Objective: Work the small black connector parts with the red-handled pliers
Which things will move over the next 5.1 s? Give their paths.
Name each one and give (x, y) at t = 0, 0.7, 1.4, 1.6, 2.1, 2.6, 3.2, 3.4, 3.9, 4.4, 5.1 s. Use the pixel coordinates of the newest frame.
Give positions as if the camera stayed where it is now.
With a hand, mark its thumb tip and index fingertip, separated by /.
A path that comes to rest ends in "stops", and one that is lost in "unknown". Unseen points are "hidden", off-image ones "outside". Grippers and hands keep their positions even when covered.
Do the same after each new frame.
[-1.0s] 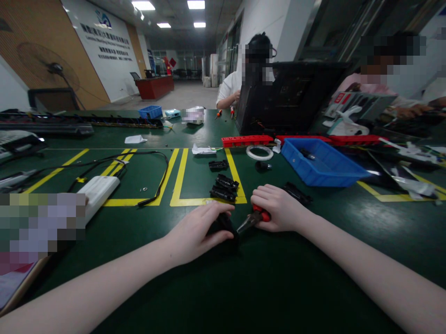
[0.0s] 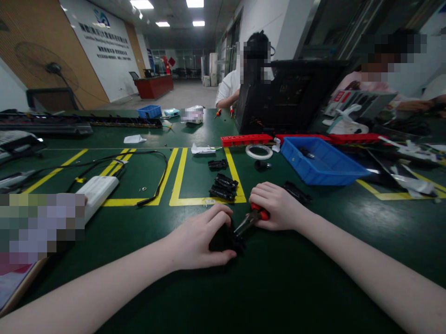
small black connector part: (231, 238) (230, 228) (229, 233) (226, 236) (226, 239) (225, 238) stops
left hand: (232, 254)/(230, 231) (230, 242)/(230, 225) (235, 255)/(240, 224) (233, 252)/(235, 226) (236, 254)/(227, 234) (235, 251)/(230, 228) (235, 252)/(235, 217) (235, 252)/(236, 222) (233, 251)/(237, 227) (230, 249)/(238, 229) (232, 248)/(234, 227)

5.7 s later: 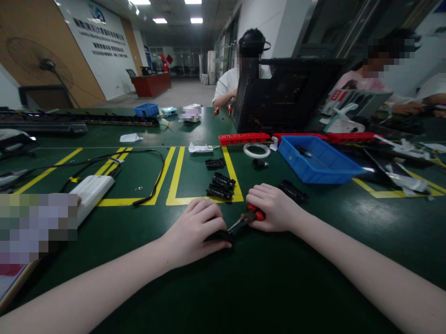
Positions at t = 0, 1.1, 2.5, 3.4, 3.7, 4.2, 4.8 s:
small black connector part: (221, 236) (220, 233) (223, 221) (230, 228) (230, 231) stops
left hand: (227, 242)/(223, 232) (223, 238)/(230, 232) (225, 231)/(230, 203) (216, 227)/(230, 212) (231, 251)/(240, 220) (223, 237)/(233, 231) (221, 232)/(234, 228)

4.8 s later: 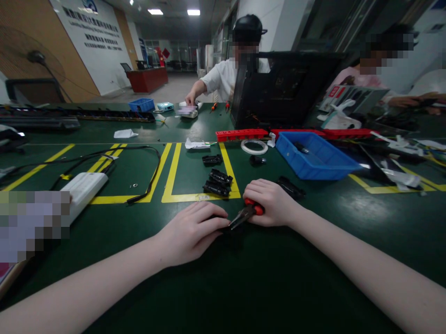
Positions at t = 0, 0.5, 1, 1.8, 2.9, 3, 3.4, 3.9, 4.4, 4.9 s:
small black connector part: (229, 229) (228, 231) (228, 233) (226, 228) (227, 230) (227, 230) (227, 228) (224, 231) (223, 231) (220, 231)
left hand: (217, 229)/(230, 224) (216, 230)/(233, 223) (215, 232)/(233, 226) (218, 228)/(228, 206) (219, 236)/(233, 211) (218, 234)/(232, 211) (215, 229)/(229, 209) (218, 236)/(227, 216) (221, 234)/(229, 214) (223, 243)/(232, 211)

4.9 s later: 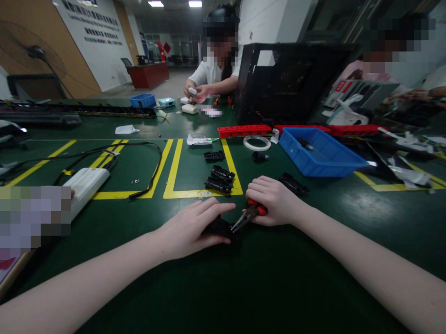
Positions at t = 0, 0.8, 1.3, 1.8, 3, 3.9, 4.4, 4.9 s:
left hand: (225, 239)/(235, 207) (221, 234)/(233, 212) (219, 236)/(230, 230) (218, 227)/(232, 211) (219, 226)/(235, 209) (221, 229)/(233, 204) (220, 230)/(231, 203) (223, 234)/(229, 213)

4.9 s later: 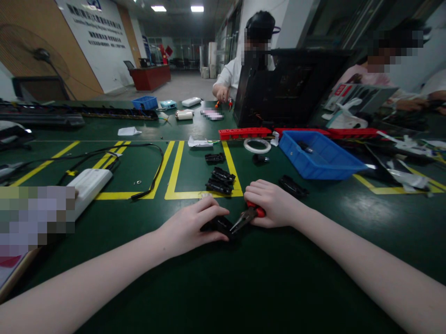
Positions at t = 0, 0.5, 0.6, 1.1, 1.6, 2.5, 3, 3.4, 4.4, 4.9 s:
left hand: (223, 235)/(229, 215) (225, 237)/(230, 217) (226, 237)/(229, 219) (226, 235)/(232, 217) (227, 237)/(232, 219) (225, 235)/(233, 216) (224, 233)/(237, 222) stops

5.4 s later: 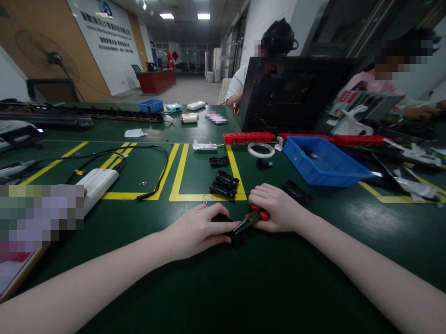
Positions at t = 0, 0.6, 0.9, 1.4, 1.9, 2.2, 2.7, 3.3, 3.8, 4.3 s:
red-handled pliers: (252, 217) (252, 217) (253, 217) (252, 214) (252, 215) (251, 214) (250, 213) (249, 211) (249, 206) (249, 205)
left hand: (227, 237)/(242, 226) (229, 236)/(241, 227) (229, 238)/(240, 227) (226, 231)/(240, 222) (227, 232)/(239, 224) (226, 231)/(238, 222) (227, 231)/(239, 223) (228, 232)/(241, 225) (227, 232)/(246, 223) (228, 230)/(235, 232)
right hand: (250, 219)/(256, 213) (250, 218)/(256, 214) (249, 217)/(255, 211) (248, 213)/(255, 207) (249, 213)/(255, 209) (249, 213)/(255, 209) (250, 214)/(255, 209) (250, 214)/(255, 208) (250, 208)/(257, 203) (250, 208)/(256, 201)

